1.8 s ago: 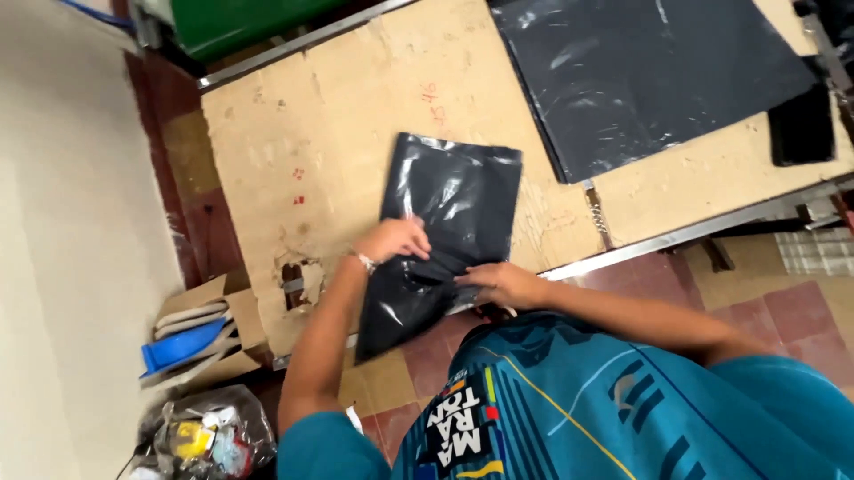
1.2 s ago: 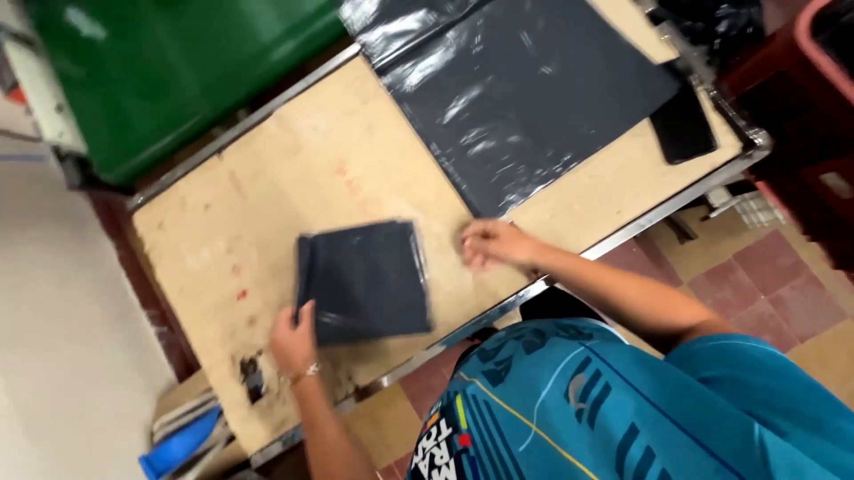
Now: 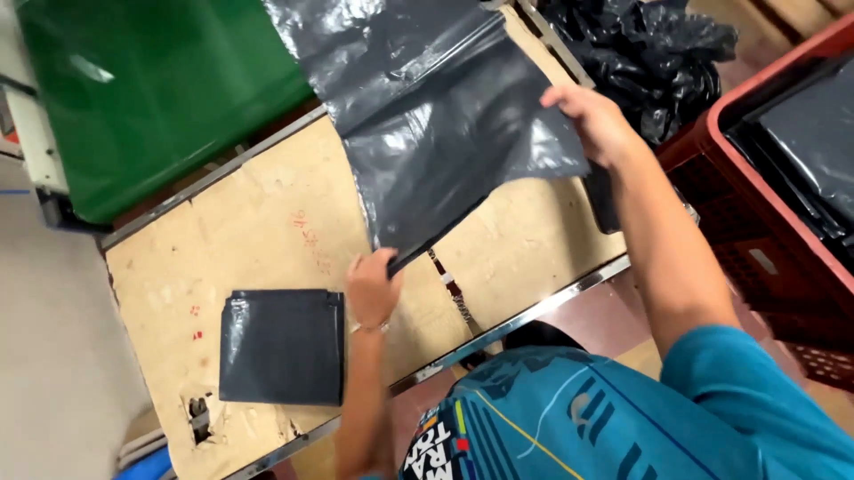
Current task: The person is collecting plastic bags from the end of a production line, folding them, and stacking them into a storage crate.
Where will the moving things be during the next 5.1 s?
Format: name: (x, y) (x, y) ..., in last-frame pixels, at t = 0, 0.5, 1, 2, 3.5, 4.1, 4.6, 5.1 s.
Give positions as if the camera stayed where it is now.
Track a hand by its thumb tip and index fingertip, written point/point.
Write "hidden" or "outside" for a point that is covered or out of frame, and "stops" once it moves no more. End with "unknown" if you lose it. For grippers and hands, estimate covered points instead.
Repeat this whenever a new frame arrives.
black plastic bag bundle: (427, 113) (471, 295) (441, 191) (449, 223) (498, 223) (513, 226) (295, 321) (282, 341)
left hand: (401, 269)/(396, 253) outside (343, 222)/(346, 231) (307, 215)/(337, 210) (433, 187)/(440, 196) (465, 205)/(455, 201) (236, 347)/(219, 347) (233, 343)/(195, 344)
right hand: (562, 112)/(549, 106) (681, 309)/(675, 290) (478, 83)/(489, 81) (515, 166)/(511, 166) (534, 266)/(532, 280) (535, 258)/(532, 254) (322, 337)/(325, 322) (326, 346)/(330, 314)

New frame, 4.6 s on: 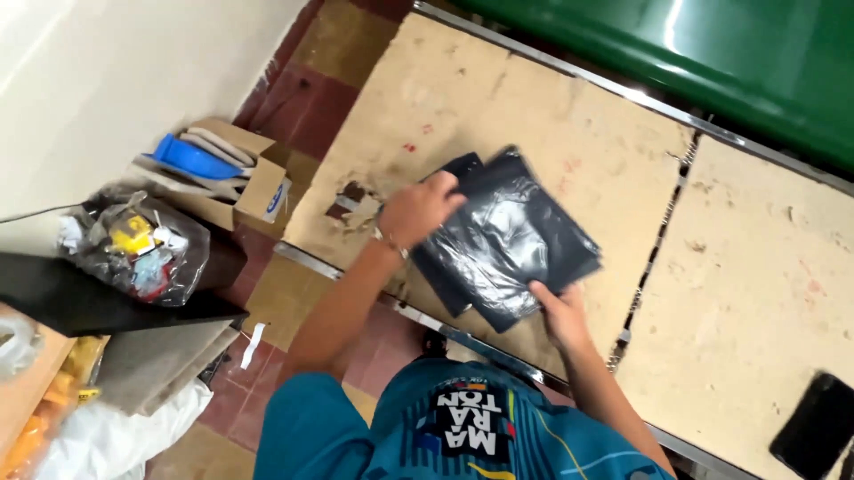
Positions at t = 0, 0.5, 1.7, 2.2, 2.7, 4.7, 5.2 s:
black plastic bag bundle: (440, 267) (462, 236) (546, 346) outside outside outside hidden
black plastic bag bundle: (514, 237) (460, 229) (585, 372) outside outside outside hidden
left hand: (464, 205)/(453, 189) (442, 191)/(422, 160) (563, 299)/(569, 290) (669, 443)/(683, 421) outside unknown
right hand: (526, 274)/(534, 266) (498, 276)/(528, 259) (579, 344)/(582, 328) outside outside outside outside

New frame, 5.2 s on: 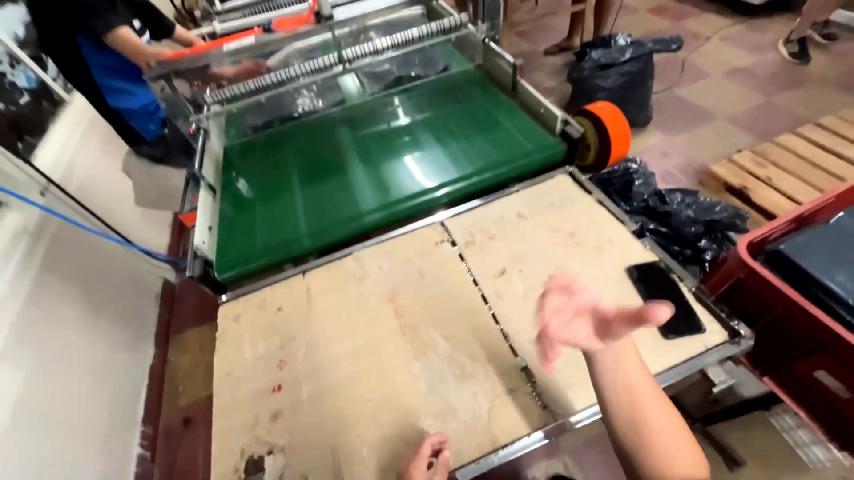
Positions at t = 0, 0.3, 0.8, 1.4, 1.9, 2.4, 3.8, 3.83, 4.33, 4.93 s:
black plastic bag bundle: hidden (270, 80) (270, 80) (270, 80) (270, 80) (270, 80) (270, 80) (270, 80) (255, 186) (211, 378)
black plastic bag bundle: hidden (358, 44) (358, 44) (358, 44) (358, 44) (358, 44) (358, 44) (358, 44) (456, 186) (507, 235)
left hand: (444, 454)/(445, 440) (434, 440)/(438, 434) (424, 398)/(429, 394) (355, 400)/(378, 386) (403, 396)/(394, 392) (396, 402)/(389, 395) (298, 259)/(324, 257) (295, 262)/(320, 259) (310, 351)/(323, 356) outside
right hand: (667, 314)/(548, 287) (636, 274)/(553, 232) (642, 250)/(553, 202) (603, 250)/(532, 225) (538, 334)/(547, 308) (514, 351)/(529, 324) (482, 181)/(474, 202) (483, 181)/(474, 200) (508, 342)/(500, 351) (452, 462)/(456, 461)

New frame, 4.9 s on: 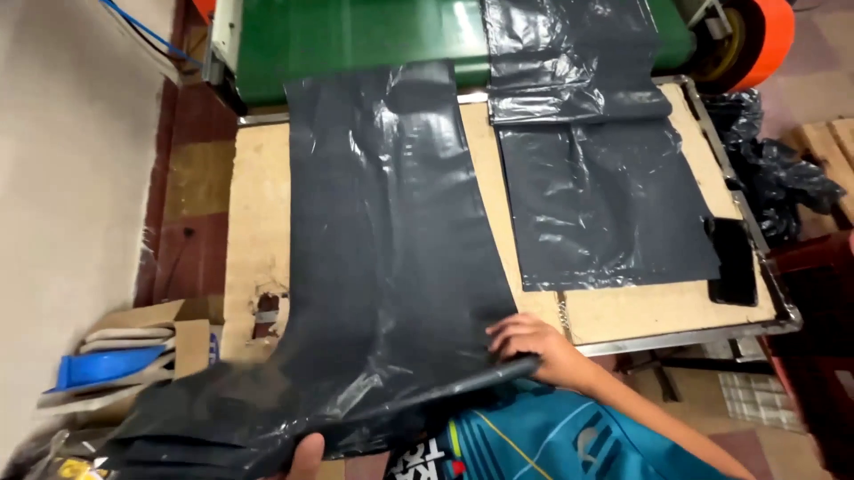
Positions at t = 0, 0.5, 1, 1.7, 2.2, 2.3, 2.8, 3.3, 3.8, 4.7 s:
black plastic bag bundle: (380, 273) (370, 194) (388, 185) (391, 197) (399, 195) (404, 190) (402, 182) (394, 253) (393, 255) (391, 292)
left hand: (316, 441)/(317, 428) (304, 227)/(276, 231) (324, 293)/(303, 301) (320, 291)/(312, 305) (377, 264)/(351, 246) (410, 241)/(389, 218) (345, 204)/(370, 198) (274, 238)/(278, 238) (402, 260)/(380, 225) (367, 261)/(384, 294)
right hand: (499, 365)/(500, 364) (465, 183)/(470, 182) (483, 260)/(487, 255) (486, 258)/(493, 253) (491, 209)/(498, 189) (471, 168)/(475, 144) (441, 144)/(440, 132) (482, 297)/(476, 281) (402, 253)/(414, 211) (433, 333)/(424, 332)

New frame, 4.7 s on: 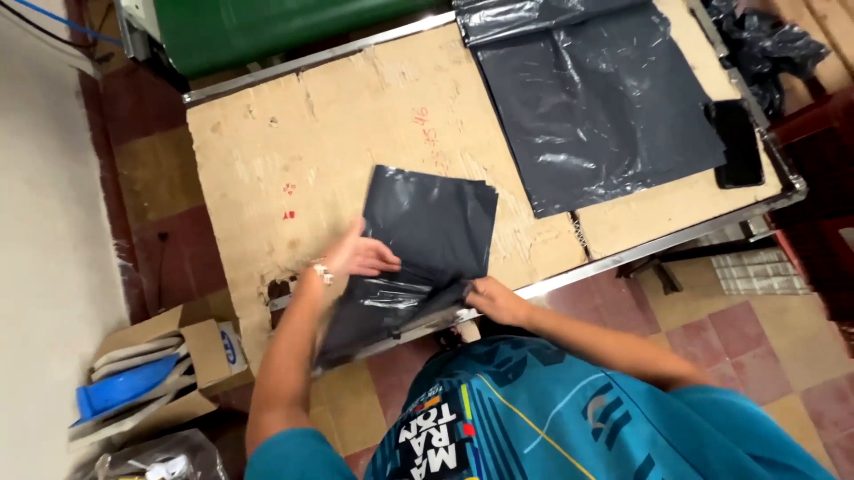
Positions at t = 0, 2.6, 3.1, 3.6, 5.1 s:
black plastic bag bundle: (414, 260) hidden hidden (352, 224) (352, 224)
black plastic bag bundle: (594, 87) (626, 9) (599, 36) (605, 64) (689, 48)
right hand: (457, 289)/(447, 289) (636, 117)/(652, 88) (647, 109)/(653, 97) (640, 148)/(636, 146) (620, 143)/(632, 152)

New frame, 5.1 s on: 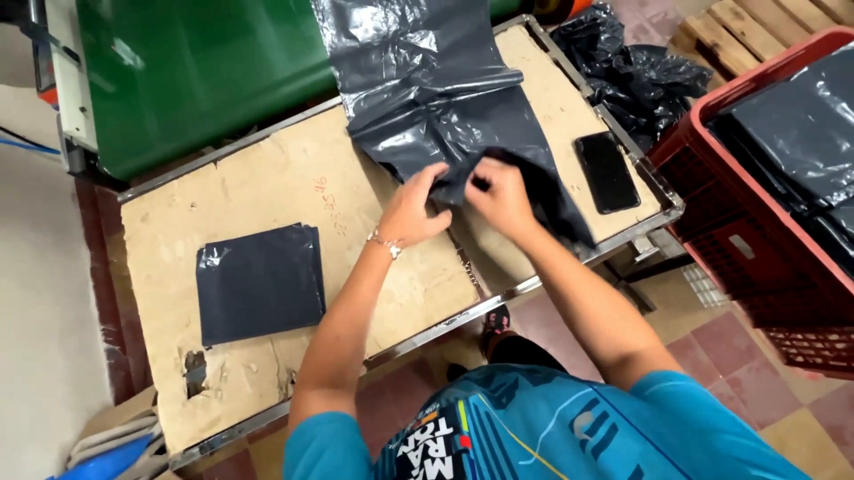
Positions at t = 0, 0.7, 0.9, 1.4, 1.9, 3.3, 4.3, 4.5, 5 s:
black plastic bag bundle: (447, 107) (522, 227) (521, 234) (460, 185) (448, 180) (473, 221) (467, 239) (483, 247) (511, 223)
left hand: (447, 206)/(449, 166) (494, 312)/(507, 304) (451, 328)/(468, 327) (362, 167)/(354, 186) (402, 291)/(390, 300) (342, 181)/(383, 183) (480, 313)/(466, 313) (459, 209)/(474, 245) (463, 207)/(447, 204)
right hand: (455, 184)/(467, 191) (573, 229)/(563, 221) (667, 241)/(654, 227) (527, 131)/(536, 136) (567, 230)/(578, 204) (517, 164)/(516, 160) (473, 321)/(456, 299) (511, 303)/(504, 304) (539, 250)/(535, 263)

